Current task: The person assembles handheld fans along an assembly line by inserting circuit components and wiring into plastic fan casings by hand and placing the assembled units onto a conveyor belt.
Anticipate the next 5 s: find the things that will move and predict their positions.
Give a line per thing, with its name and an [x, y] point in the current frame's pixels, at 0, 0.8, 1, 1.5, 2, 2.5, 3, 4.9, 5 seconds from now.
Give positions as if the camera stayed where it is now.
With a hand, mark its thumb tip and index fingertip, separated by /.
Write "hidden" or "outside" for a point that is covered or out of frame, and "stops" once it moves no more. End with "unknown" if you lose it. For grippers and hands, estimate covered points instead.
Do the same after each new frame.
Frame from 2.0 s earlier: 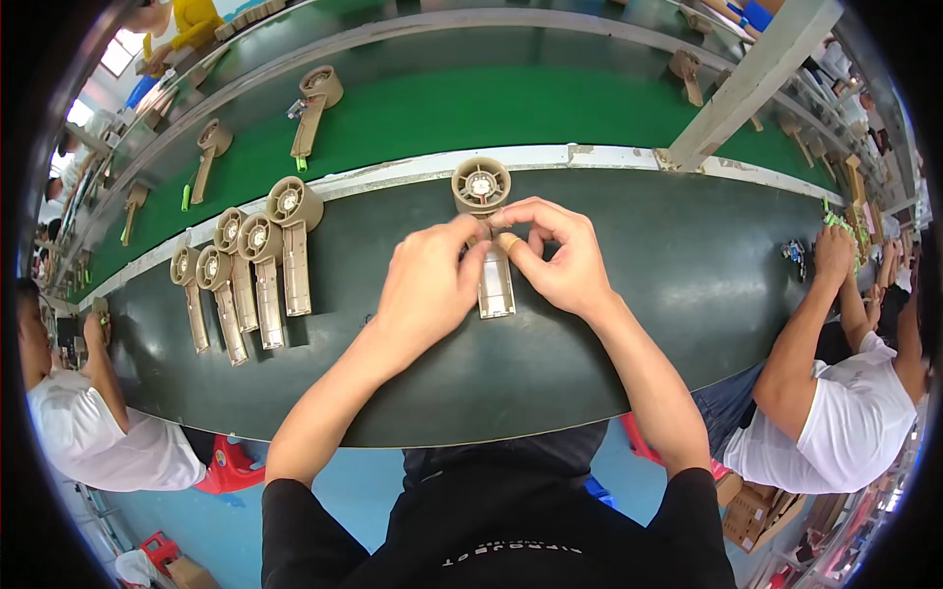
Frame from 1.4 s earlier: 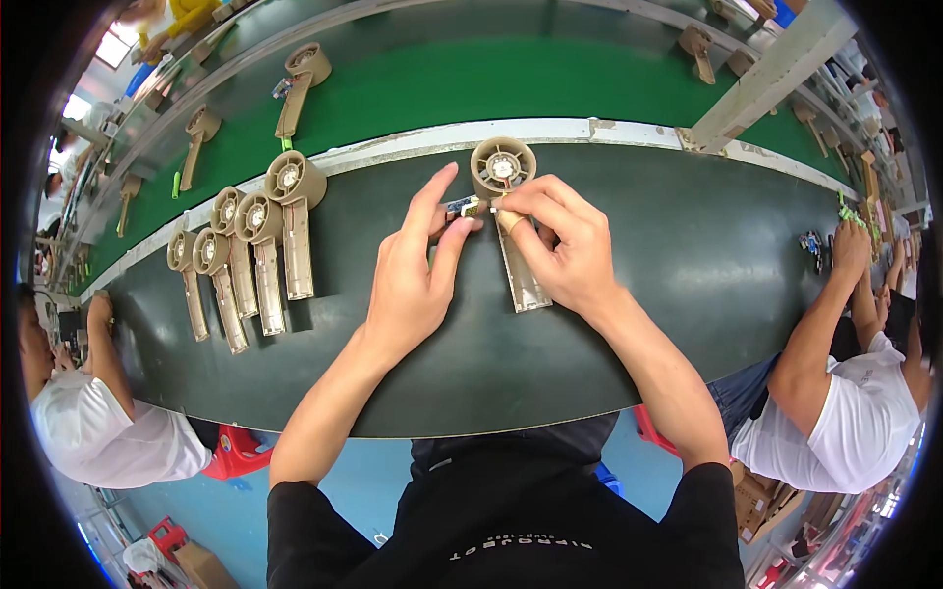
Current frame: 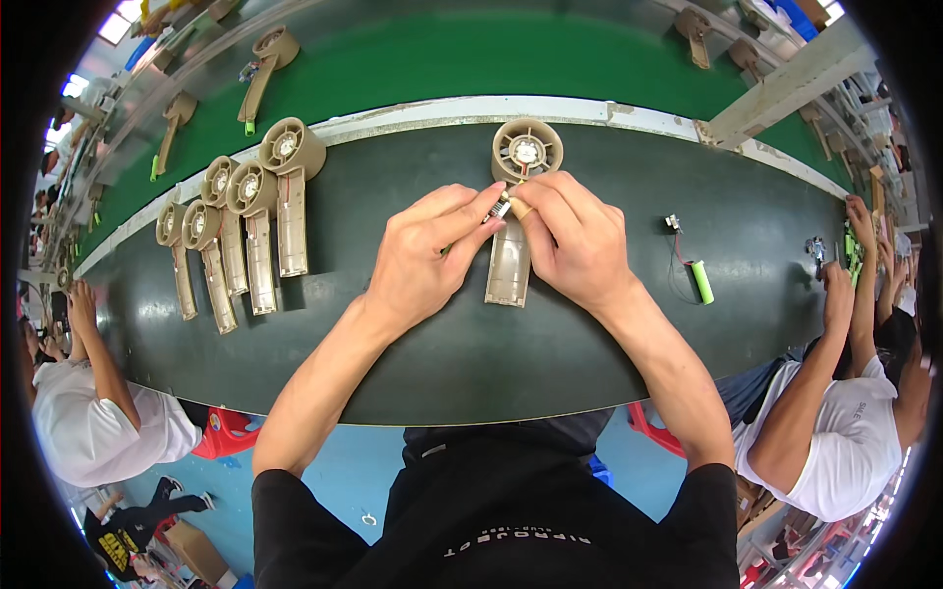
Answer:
tan plastic fan casing: [517, 211] [227, 79] stops
tan plastic fan casing: [292, 188] [292, 188] [296, 194] [547, 218] [545, 225] [518, 219] [515, 227] [375, 16] [373, 13]
circuit board wired to green battery: [498, 209] [203, 119] stops
circuit board wired to green battery: [688, 261] [688, 261] [688, 261] [704, 288] [693, 244] [470, 247] [464, 229] [360, 19] [359, 16]
left hand: [492, 223]/[503, 188] [341, 109]/[332, 70] [295, 182]/[301, 114] [556, 201]/[566, 140] [513, 193]/[537, 161] [489, 218]/[481, 213] [463, 225]/[467, 184] [379, 31]/[361, 7] [380, 31]/[361, 7]
right hand: [521, 204]/[522, 197] [463, 73]/[492, 52] [591, 116]/[598, 101] [668, 233]/[677, 214] [602, 177]/[604, 154] [515, 229]/[508, 210] [500, 217]/[504, 208] [523, 161]/[531, 145] [523, 150]/[531, 137]

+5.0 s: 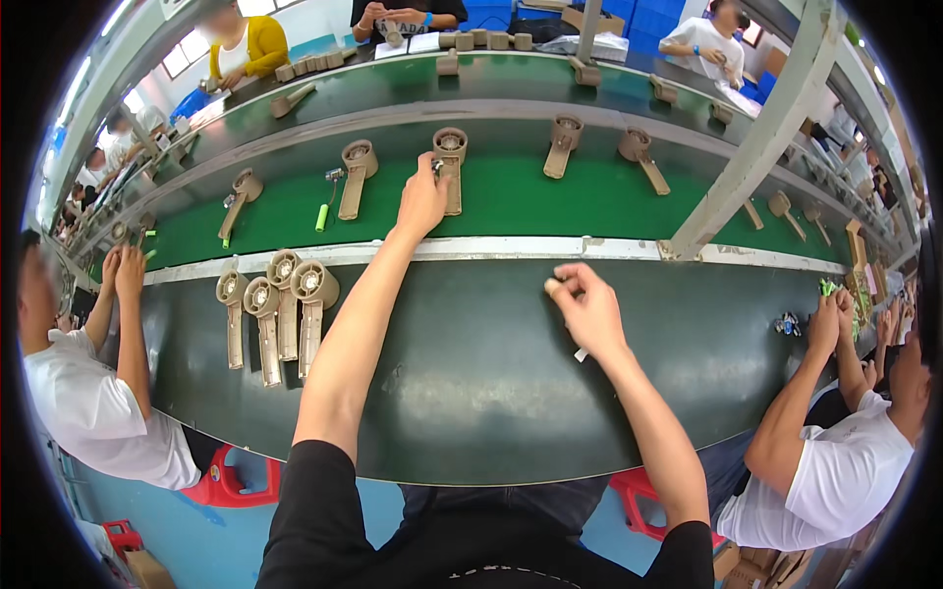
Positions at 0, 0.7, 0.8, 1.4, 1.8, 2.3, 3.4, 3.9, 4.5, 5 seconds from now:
tan plastic fan casing: [449, 168] [439, 188] stops
tan plastic fan casing: [561, 144] [554, 180] [561, 221] [573, 380] [551, 364] [551, 341] [567, 324] [568, 312] stops
circuit board wired to green battery: [438, 168] [419, 225] stops
circuit board wired to green battery: hidden hidden hidden hidden [751, 338] [753, 328] [511, 356] [513, 336] [515, 337] [532, 328]
left hand: [447, 180]/[433, 157] [475, 253]/[470, 253] [473, 251]/[467, 252] [493, 237]/[489, 243] [532, 304]/[533, 265] [517, 300]/[512, 267] [556, 358]/[547, 352] [531, 333]/[533, 347] [527, 335]/[532, 345] [525, 350]/[525, 318]
right hand: [554, 281]/[559, 270] [548, 200]/[543, 202] [549, 245]/[542, 248] [566, 375]/[562, 362] [550, 374]/[550, 368] [737, 332]/[744, 321] [579, 364]/[578, 347] [545, 344]/[546, 331] [550, 343]/[547, 332] [550, 337]/[550, 328]

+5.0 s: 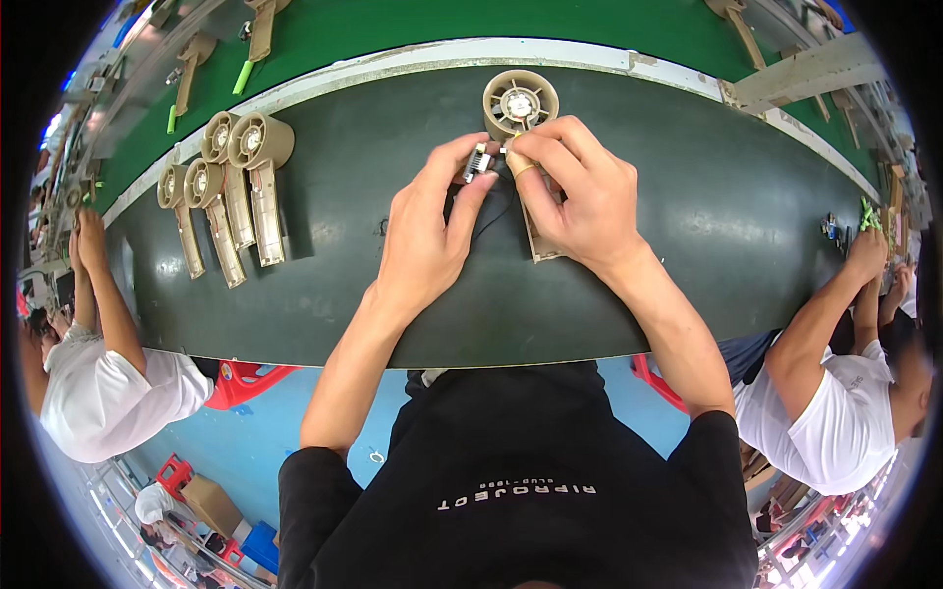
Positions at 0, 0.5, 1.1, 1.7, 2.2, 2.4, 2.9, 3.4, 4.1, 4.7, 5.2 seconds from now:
tan plastic fan casing: [532, 162] [525, 161] [516, 160] [497, 160] outside outside outside stops
tan plastic fan casing: outside outside outside outside outside [491, 54] [483, 127] [477, 126] [466, 133] [466, 148] [476, 141]
circuit board wired to green battery: [477, 166] [489, 162] [491, 163] [466, 160] outside outside outside stops
left hand: [483, 178]/[481, 132] [496, 182]/[497, 131] [495, 182]/[503, 143] [515, 194]/[490, 127] outside outside [497, 108]/[466, 42] [490, 104]/[453, 42] [473, 114]/[444, 53] [470, 140]/[441, 69] [483, 122]/[452, 59]
right hand: [519, 159]/[518, 149] [519, 157]/[519, 147] [522, 160]/[517, 148] outside outside/[489, 2] [513, 124]/[502, 124] [502, 193]/[509, 163] [495, 191]/[502, 166] [483, 204]/[492, 175] [511, 219]/[519, 185] [748, 232]/[780, 232]

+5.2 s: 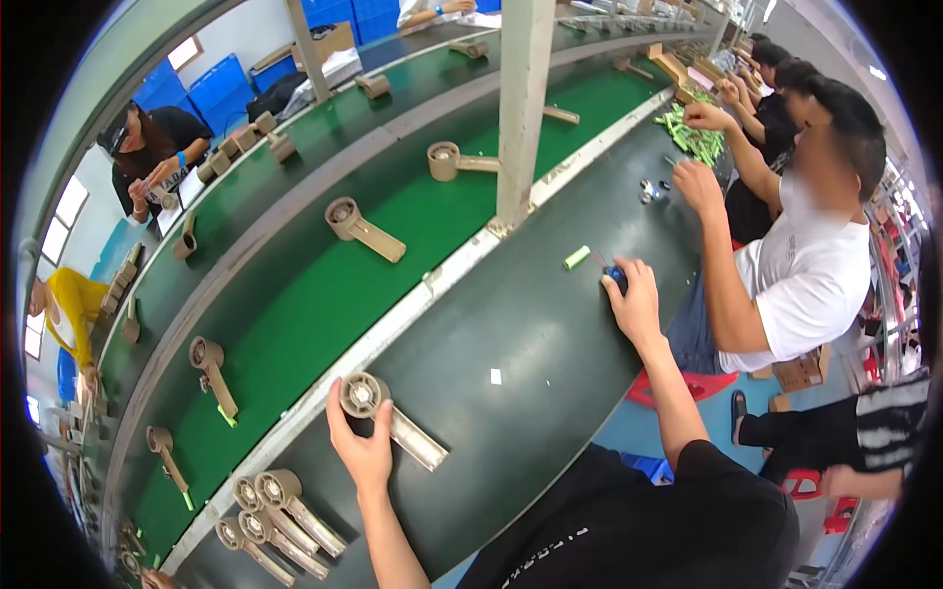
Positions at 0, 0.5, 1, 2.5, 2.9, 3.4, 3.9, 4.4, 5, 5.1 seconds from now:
tan plastic fan casing: [390, 420] [380, 426] [380, 426] [390, 442] [391, 438] [392, 436] [390, 437] [391, 439] [391, 435] [270, 338]
circuit board wired to green battery: [600, 268] [521, 397] [337, 467] [370, 450] [372, 450] [371, 449] [365, 450] stops
left hand: [385, 405]/[338, 379] [479, 421]/[458, 385] [352, 449]/[337, 426] [392, 436]/[378, 420] stops
right hand: [605, 281]/[622, 252] [523, 381]/[511, 312] [428, 394]/[419, 371] [399, 418]/[394, 415] [398, 413]/[394, 410] [399, 412]/[395, 409] [398, 413]/[389, 409] [397, 413]/[390, 410] [403, 414]/[407, 404] [417, 418]/[426, 402]

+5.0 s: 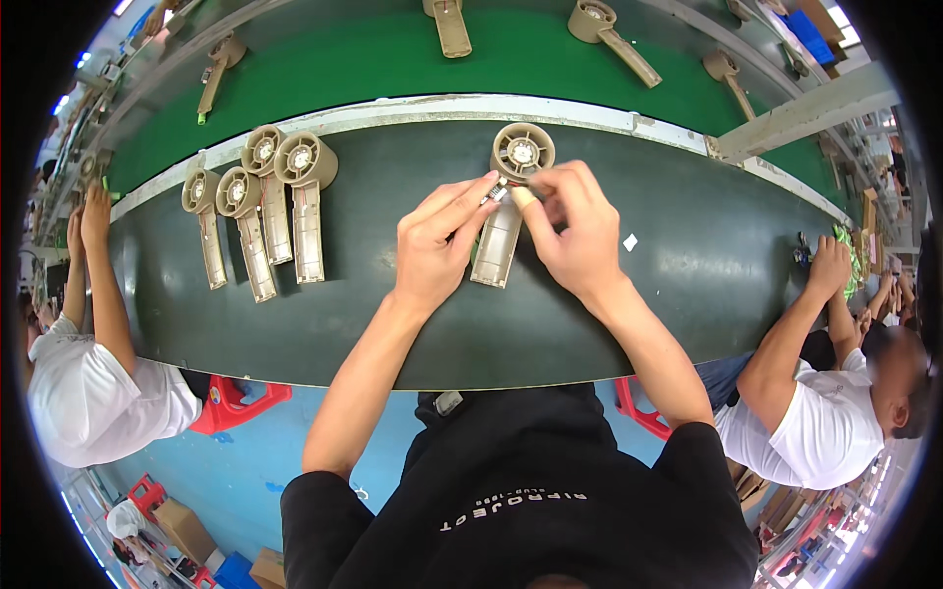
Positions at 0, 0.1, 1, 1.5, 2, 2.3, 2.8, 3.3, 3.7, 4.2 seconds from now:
tan plastic fan casing: [510, 203] outside stops
tan plastic fan casing: [448, 19] [448, 19] [402, 24] [368, 116] [342, 177] stops
tan plastic fan casing: [611, 38] [611, 38] [573, 27] [566, 53] [399, 173] stops
tan plastic fan casing: [729, 80] [729, 80] [729, 80] [729, 80] [729, 80] [697, 56] [689, 109] [653, 211] [672, 215] [670, 219]
circuit board wired to green battery: [495, 194] [495, 194] [456, 5] stops
circuit board wired to green battery: hidden hidden hidden hidden hidden hidden hidden hidden [758, 257] [745, 238]
left hand: [489, 207]/[495, 173] [487, 207]/[495, 173] [397, 29]/[376, 38] [352, 128]/[347, 150] [349, 197]/[320, 198] [408, 158]/[377, 102] [519, 173]/[499, 110] [591, 189]/[581, 134] [595, 185]/[590, 127] [605, 180]/[597, 124]
right hand: [521, 195]/[538, 190] [524, 212]/[550, 206] [581, 37]/[591, 31] [572, 71]/[565, 85] [482, 149]/[499, 159] [664, 68]/[699, 65] [638, 129]/[652, 124] [581, 227]/[600, 216] [616, 224]/[625, 205] [744, 222]/[758, 223]

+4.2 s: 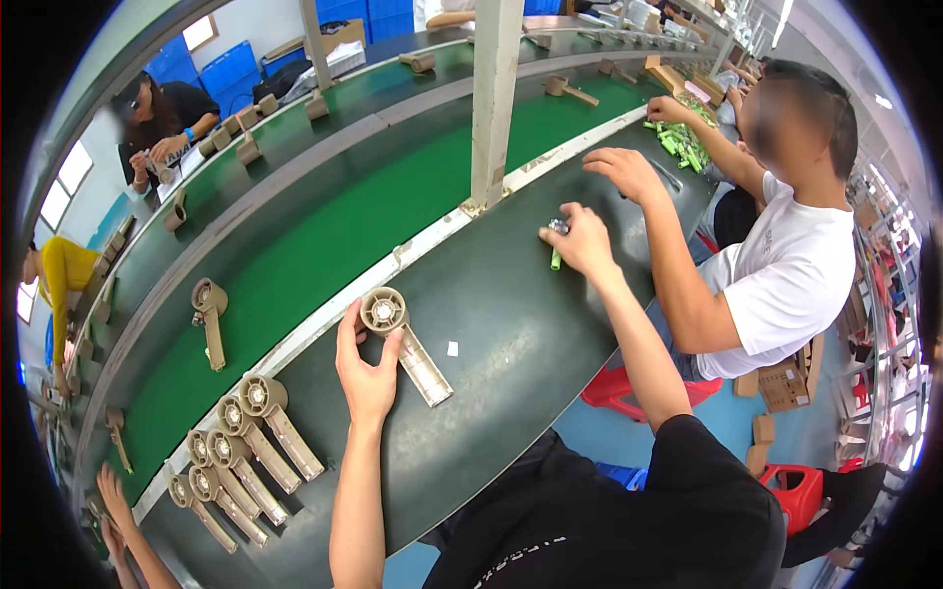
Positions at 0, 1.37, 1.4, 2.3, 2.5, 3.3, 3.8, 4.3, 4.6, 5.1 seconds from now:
tan plastic fan casing: [404, 345] [400, 350] [399, 351] [404, 351] [406, 352] [407, 354] [406, 357] [405, 355] [350, 298] [284, 261]
circuit board wired to green battery: [558, 240] [368, 366] [364, 368] [384, 360] [386, 359] [392, 359] [394, 360] [382, 379] [330, 322] [265, 278]
left hand: [394, 332]/[358, 301] [391, 351]/[387, 352] [386, 349]/[386, 353] [392, 370]/[379, 347] [394, 369]/[381, 345] [400, 371]/[388, 344] [401, 371]/[387, 345] [382, 366]/[370, 338] [314, 300]/[314, 285] [273, 278]/[264, 276]
right hand: [547, 231]/[561, 215] [409, 342]/[400, 330] [404, 347]/[395, 334] [401, 348]/[398, 340] [402, 349]/[398, 341] [406, 346]/[398, 339] [406, 346]/[398, 341] [412, 348]/[413, 333] [360, 302]/[367, 285] [301, 262]/[314, 246]

